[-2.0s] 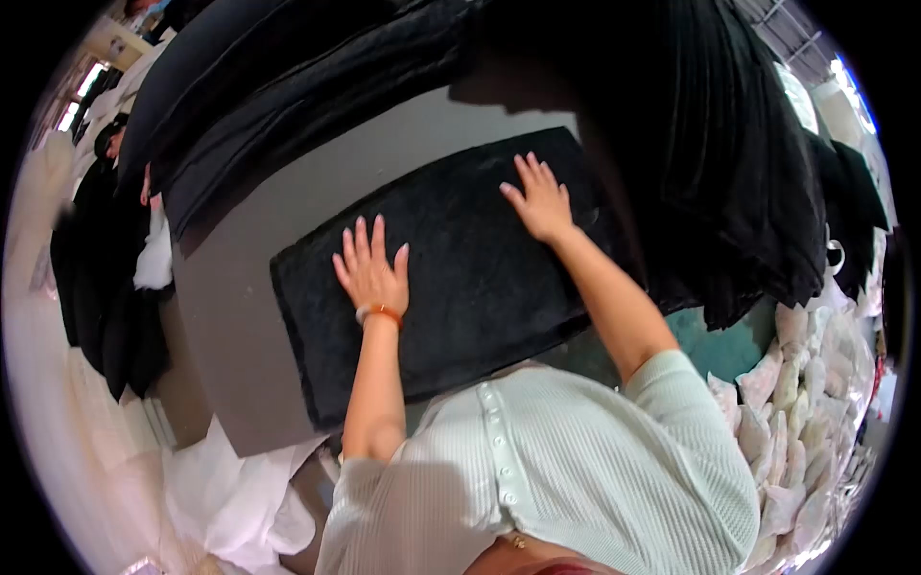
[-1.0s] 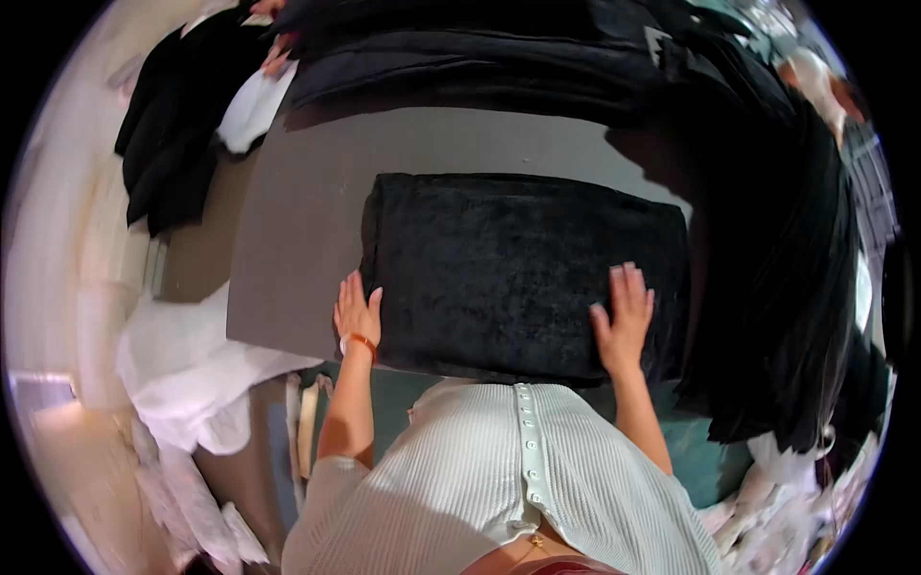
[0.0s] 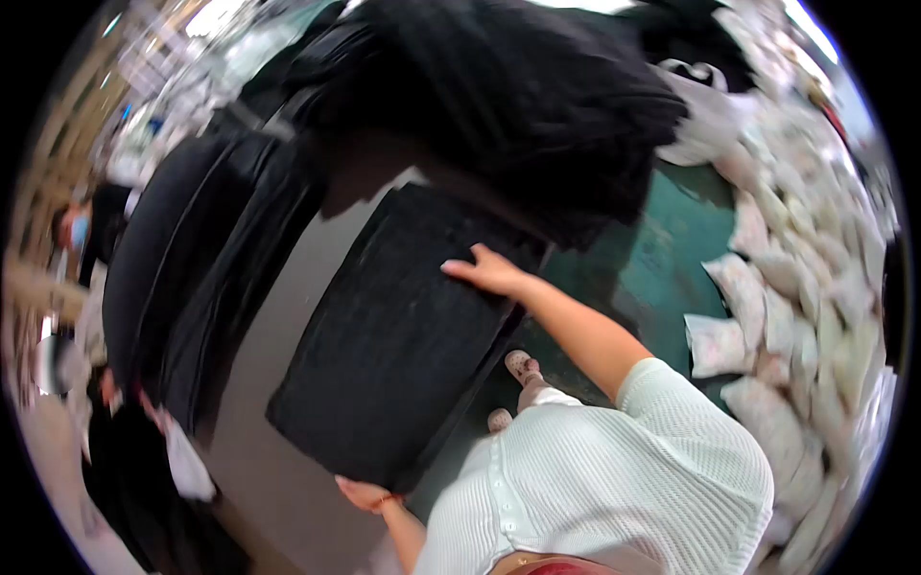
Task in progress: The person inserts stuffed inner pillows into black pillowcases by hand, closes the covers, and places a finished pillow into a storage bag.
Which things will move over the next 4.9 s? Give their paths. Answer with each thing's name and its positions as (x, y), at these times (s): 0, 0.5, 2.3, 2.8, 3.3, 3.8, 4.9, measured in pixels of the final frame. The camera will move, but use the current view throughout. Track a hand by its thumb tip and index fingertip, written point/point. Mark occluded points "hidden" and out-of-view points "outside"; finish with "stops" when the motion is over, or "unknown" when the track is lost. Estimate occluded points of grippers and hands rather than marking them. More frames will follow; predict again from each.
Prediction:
stuffed black pillow: (400, 338) (557, 334) (803, 163) (788, 47) (742, 38) (730, 37) hidden
left hand: (338, 478)/(340, 469) (423, 403)/(415, 386) (690, 146)/(681, 146) (695, 114)/(688, 115) (697, 115)/(691, 118) (734, 154)/(732, 159) (755, 272)/(753, 275)
right hand: (446, 267)/(469, 254) (705, 346)/(689, 340) (829, 182)/(825, 181) (801, 63)/(800, 63) (749, 56)/(748, 59) (733, 88)/(730, 92) (730, 180)/(725, 184)

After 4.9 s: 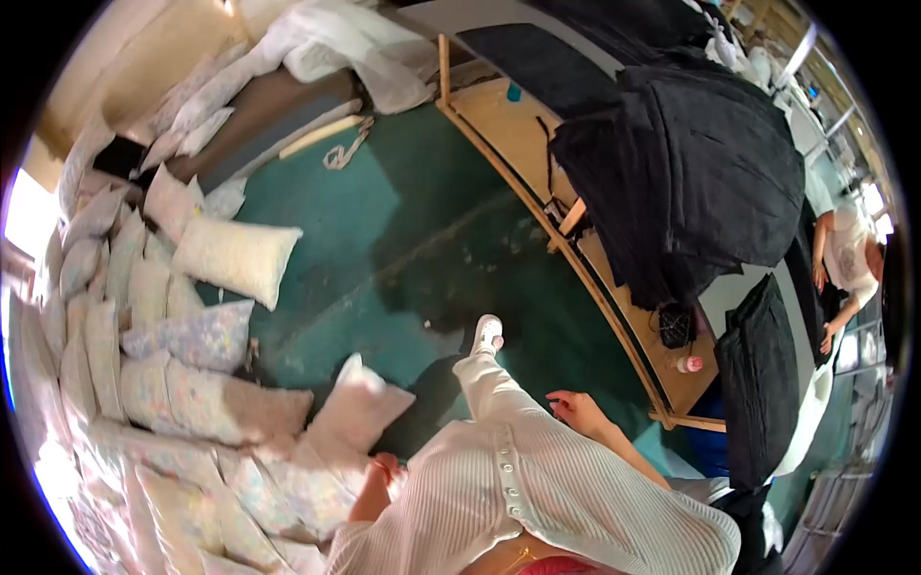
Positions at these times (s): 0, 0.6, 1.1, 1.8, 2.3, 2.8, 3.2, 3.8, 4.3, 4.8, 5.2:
white inner pillow with yellowish foam filling: (180, 517) (180, 517) (180, 517) (180, 517) (180, 517) (180, 517) (180, 517) (152, 518) (285, 255) (353, 53) outside
left hand: (398, 464)/(396, 463) (394, 261)/(392, 267) (384, 141)/(386, 140) (312, 233)/(314, 241) (398, 235)/(406, 237) (353, 326)/(355, 326) (292, 232)/(292, 233) (266, 273)/(272, 272) (304, 169)/(306, 173) (311, 62)/(329, 60) outside
right hand: (553, 405)/(550, 395) (483, 78)/(482, 72) (553, 91)/(564, 83) (390, 66)/(391, 66) (247, 171)/(250, 174) (181, 370)/(188, 373) (165, 480)/(173, 475) (171, 512)/(171, 519) (216, 278)/(228, 282) (406, 89)/(423, 87) (550, 17)/(557, 25)

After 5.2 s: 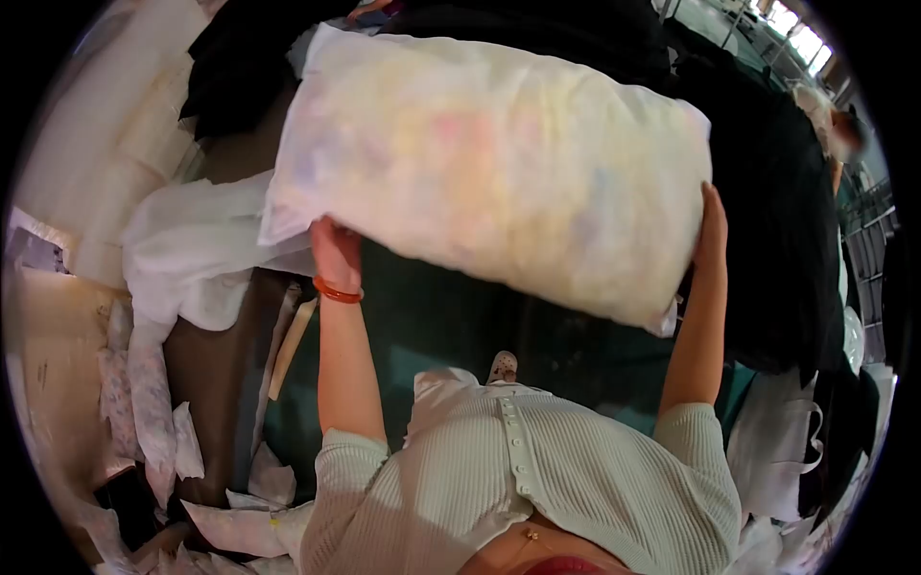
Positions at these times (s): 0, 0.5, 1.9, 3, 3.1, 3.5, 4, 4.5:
white inner pillow with yellowish foam filling: (497, 170) (474, 106) (523, 111) (464, 114) (456, 110) (437, 106) (427, 108) (419, 119)
left hand: (319, 219)/(326, 203) (437, 63)/(433, 41) (502, 129)/(506, 100) (427, 112)/(418, 91) (429, 101)/(423, 81) (404, 108)/(392, 92) (385, 111)/(365, 102) (312, 167)/(322, 167)
right hand: (700, 190)/(688, 183) (560, 127)/(570, 99) (575, 128)/(595, 101) (508, 134)/(505, 104) (498, 135)/(500, 108) (503, 138)/(506, 114) (503, 138)/(506, 114) (367, 102)/(359, 97)

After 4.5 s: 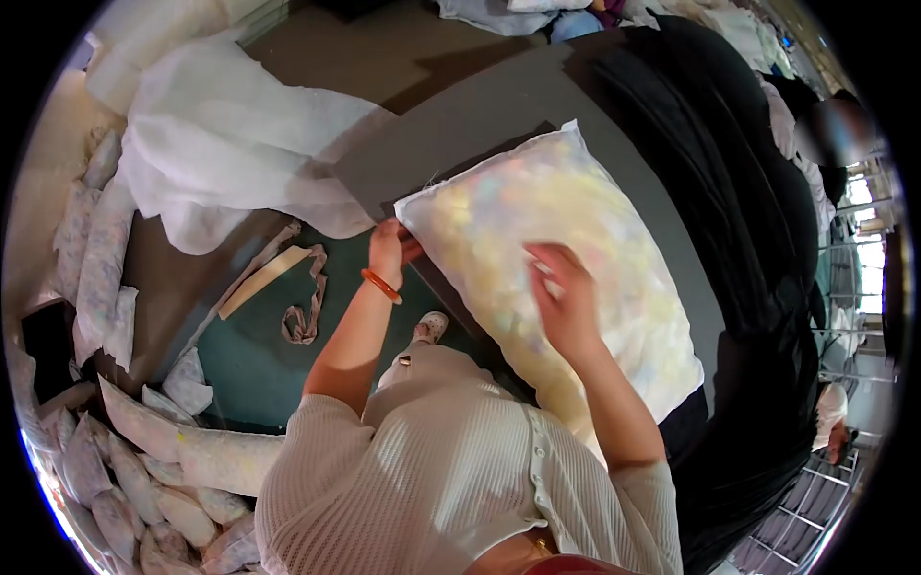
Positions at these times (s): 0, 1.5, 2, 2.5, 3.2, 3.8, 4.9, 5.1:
white inner pillow with yellowish foam filling: (561, 273) (572, 257) (596, 315) (642, 347) (620, 326) (594, 324) (693, 456) (680, 447)
left hand: (392, 218)/(403, 217) (408, 174)/(421, 172) (472, 182)/(466, 160) (640, 242)/(659, 206) (623, 285)/(649, 266) (620, 258)/(626, 240) (643, 484)/(656, 468) (628, 497)/(651, 479)
right hand: (537, 274)/(533, 249) (460, 285)/(461, 249) (652, 437)/(661, 439) (643, 411)/(651, 400) (637, 403)/(680, 394) (629, 410)/(667, 398) (679, 463)/(703, 464) (687, 451)/(700, 450)

